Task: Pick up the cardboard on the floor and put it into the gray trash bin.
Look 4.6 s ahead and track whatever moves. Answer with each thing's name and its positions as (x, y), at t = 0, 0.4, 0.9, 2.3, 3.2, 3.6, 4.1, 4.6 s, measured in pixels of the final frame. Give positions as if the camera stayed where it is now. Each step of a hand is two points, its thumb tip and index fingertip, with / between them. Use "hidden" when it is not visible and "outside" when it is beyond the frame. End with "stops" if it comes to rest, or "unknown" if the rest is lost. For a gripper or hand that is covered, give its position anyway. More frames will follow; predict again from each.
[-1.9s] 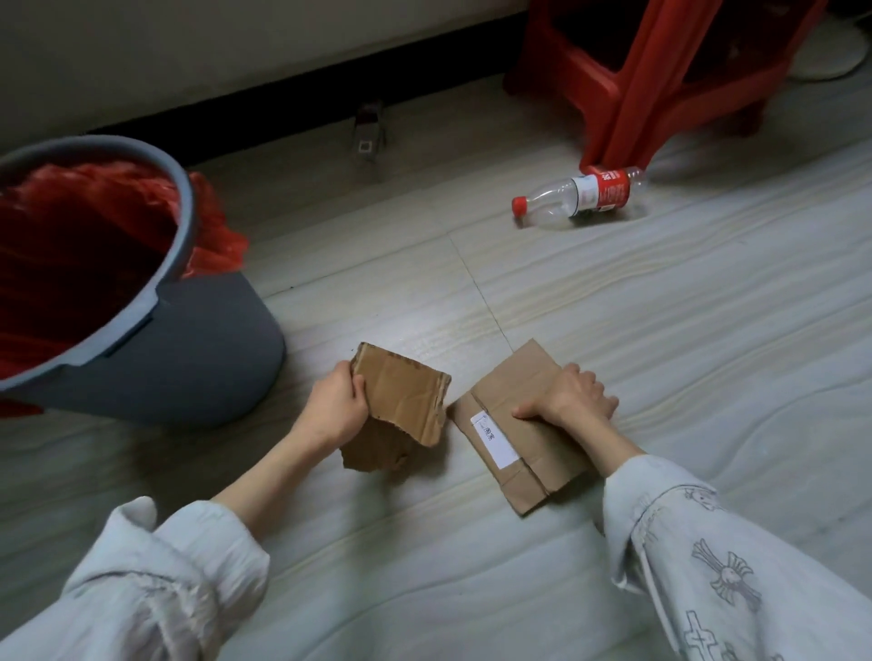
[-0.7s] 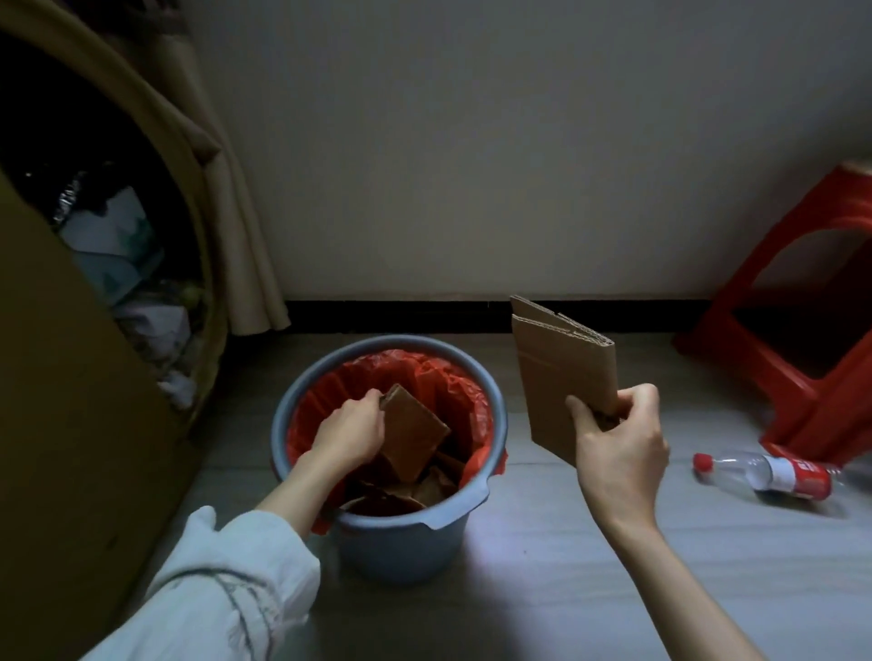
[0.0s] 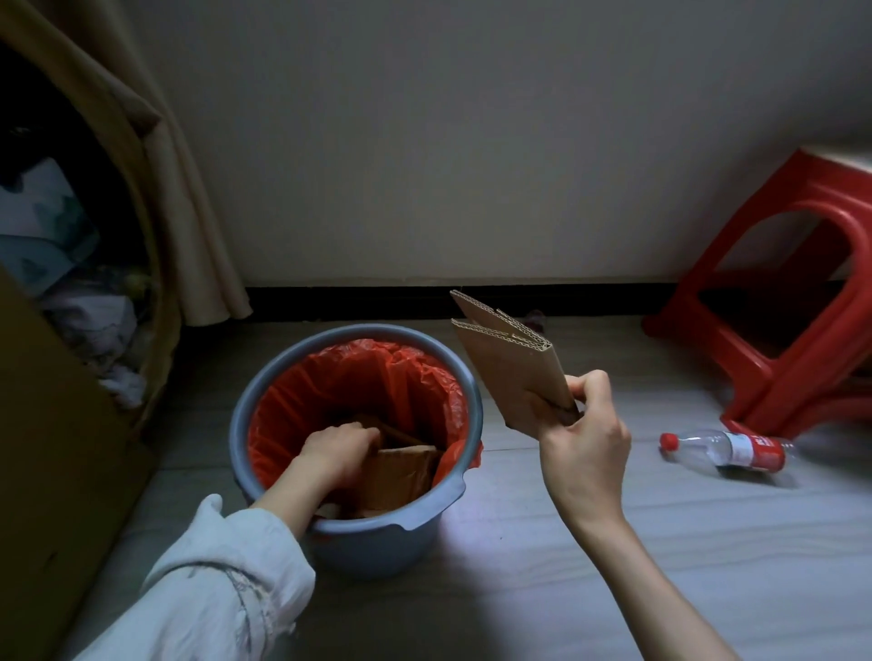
torn bent cardboard piece: (392, 477) (365, 481) (365, 481) (365, 481) hidden hidden hidden hidden
folded cardboard with white label: (514, 365) (459, 310) (374, 445) (397, 510) (349, 483) stops
left hand: (364, 452)/(383, 440) (337, 418)/(360, 402) (253, 408)/(241, 370) (252, 411)/(243, 371) (459, 402)/(471, 359) outside/(778, 654) outside (705, 614)/(707, 615)
right hand: (538, 404)/(556, 403) (478, 324)/(507, 319) (373, 425)/(369, 407) (354, 504)/(363, 501) (543, 435)/(520, 425) outside outside (796, 576)/(779, 577)

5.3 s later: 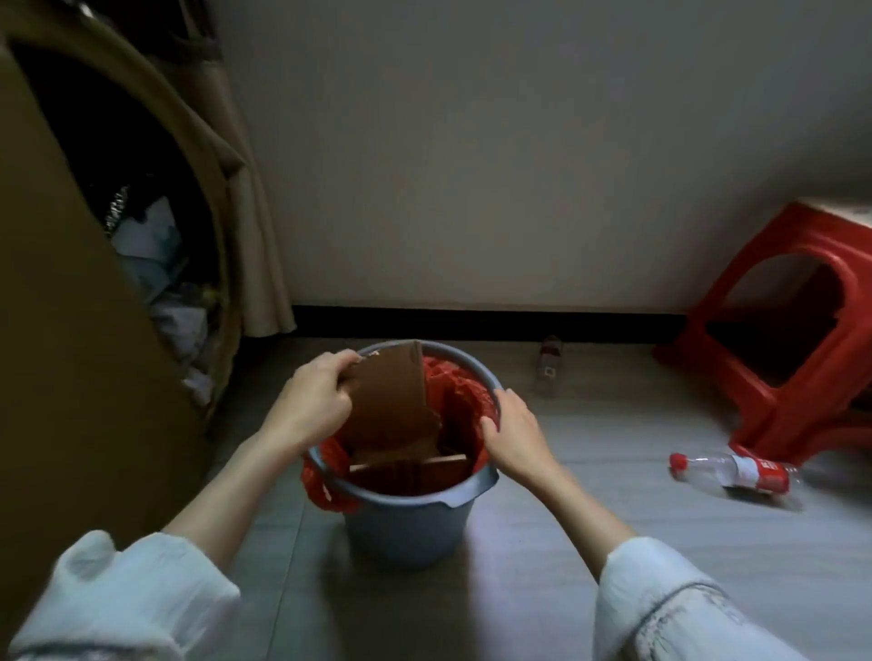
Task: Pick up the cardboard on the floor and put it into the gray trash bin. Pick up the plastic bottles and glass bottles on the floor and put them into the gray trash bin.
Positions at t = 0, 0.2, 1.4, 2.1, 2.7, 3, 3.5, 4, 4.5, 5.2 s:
flat ragged cardboard scrap: (388, 399) (399, 412) (397, 429) (397, 429) (397, 429) (397, 429) (397, 429) (397, 429) (397, 429) hidden
red-capped plastic bottle: (736, 472) (736, 472) (736, 472) (702, 463) (635, 409) (634, 406) (630, 424) (592, 323) (481, 317) (435, 414)
purple-capped soda water bottle: (549, 361) (549, 361) (549, 361) (549, 361) (549, 361) (547, 376) (556, 428) (530, 314) (393, 319) (382, 435)
left hand: (350, 378)/(365, 359) (371, 393)/(392, 368) (511, 367)/(525, 348) (599, 431)/(597, 422) (562, 394)/(552, 363) (575, 389)/(545, 368) (579, 437)/(532, 414) (564, 321)/(518, 310) (422, 326)/(384, 315) (395, 405)/(350, 379)
right hand: (484, 418)/(486, 397) (485, 429)/(491, 396) (559, 394)/(549, 367) (675, 456)/(668, 434) (607, 398)/(614, 377) (605, 397)/(611, 375) (614, 424)/(605, 393) (574, 300)/(576, 288) (469, 287)/(469, 278) (413, 408)/(415, 378)

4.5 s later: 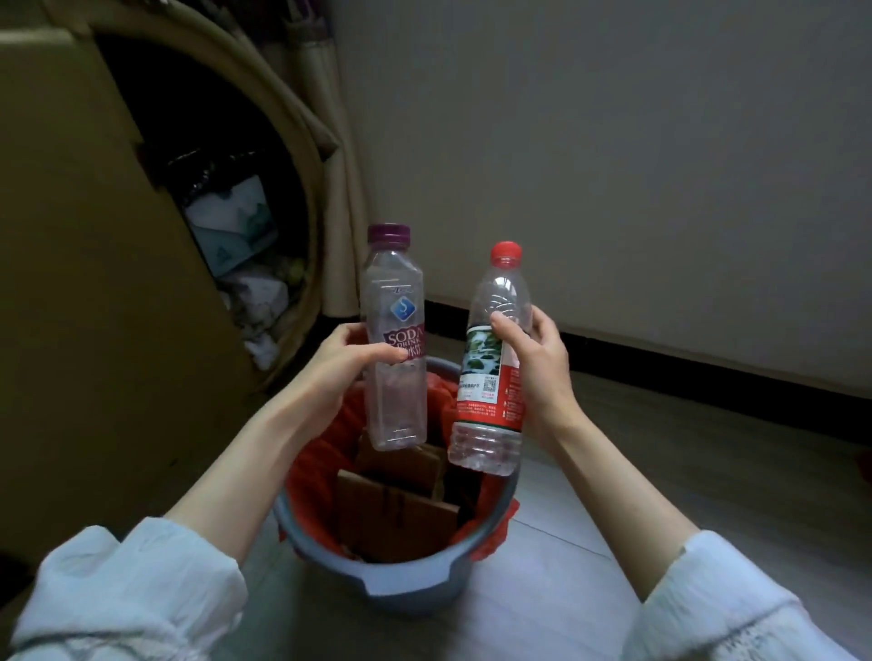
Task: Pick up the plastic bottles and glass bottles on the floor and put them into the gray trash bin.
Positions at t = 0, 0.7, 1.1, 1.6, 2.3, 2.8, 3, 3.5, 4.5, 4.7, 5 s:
red-capped plastic bottle: (493, 361) (414, 464) (413, 476) (413, 484) (415, 495) stops
purple-capped soda water bottle: (394, 338) (370, 464) (373, 478) (373, 484) (383, 497) stops
left hand: (411, 356)/(387, 330) (386, 434)/(358, 389) (373, 459)/(351, 411) (370, 473)/(356, 441) outside/(49, 29) unknown
right hand: (487, 318)/(507, 304) (389, 449)/(422, 409) (400, 461)/(435, 433) (401, 482)/(439, 454) outside unknown

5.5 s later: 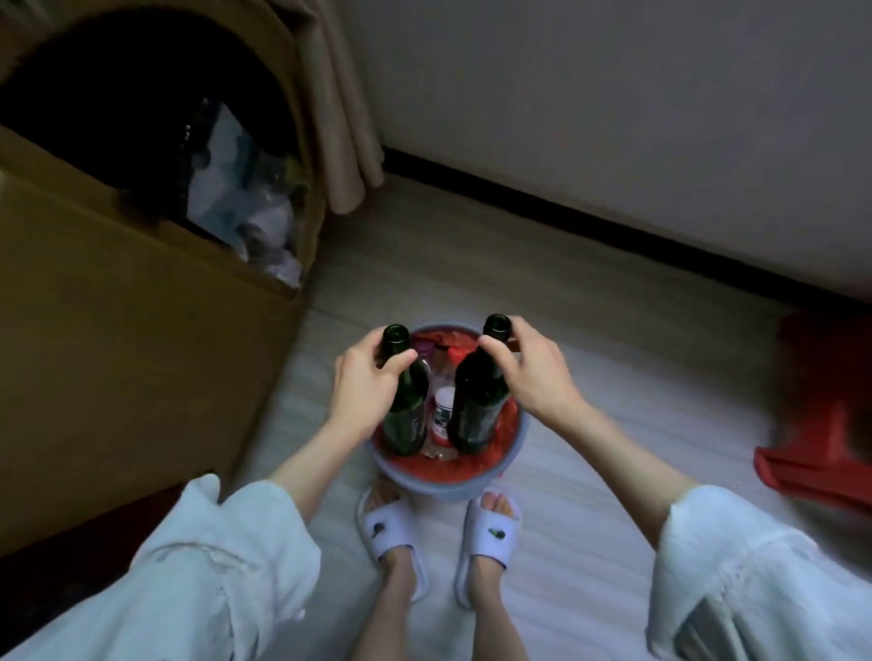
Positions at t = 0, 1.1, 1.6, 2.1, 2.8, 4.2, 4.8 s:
green glass bottle: (403, 394) (422, 398) stops
large blue-capped plastic bottle: hidden hidden hidden hidden hidden (467, 407) (482, 393)
left hand: (412, 353)/(402, 335) (425, 405)/(408, 372) (241, 559)/(234, 475) unknown
right hand: (480, 334)/(488, 335) (492, 392)/(498, 387) (481, 514)/(473, 451) unknown

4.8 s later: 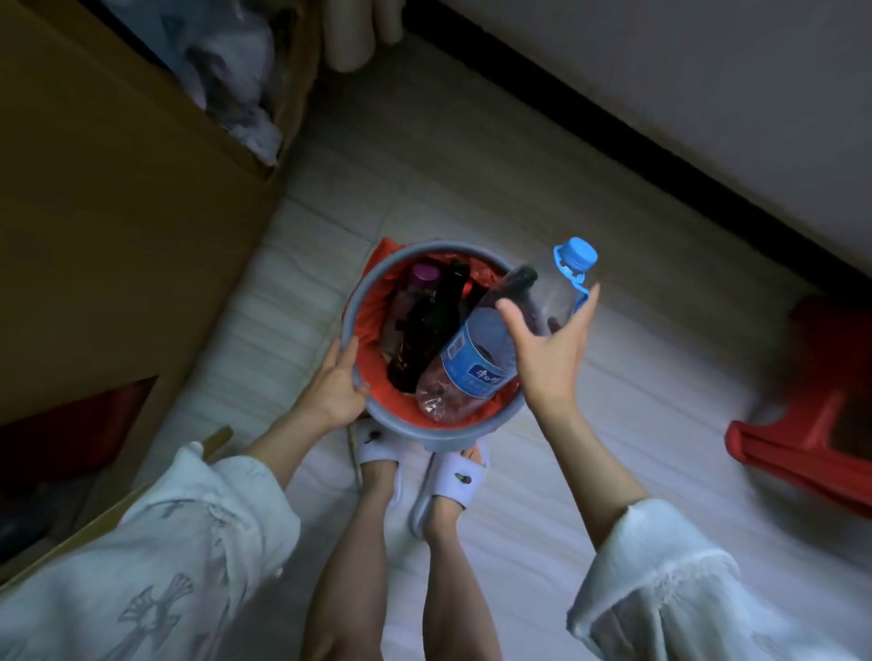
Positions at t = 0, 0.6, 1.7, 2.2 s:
large blue-capped plastic bottle: (497, 338) (493, 340) (452, 316) (452, 316)
gray trash bin with red liner: (439, 345) (439, 345) (442, 347) (499, 291)
left hand: (364, 383)/(348, 331) (357, 372)/(340, 328) (350, 371)/(380, 339) (415, 298)/(440, 274)
right hand: (495, 296)/(586, 278) (484, 326)/(542, 311) (541, 381)/(523, 353) (604, 324)/(588, 298)

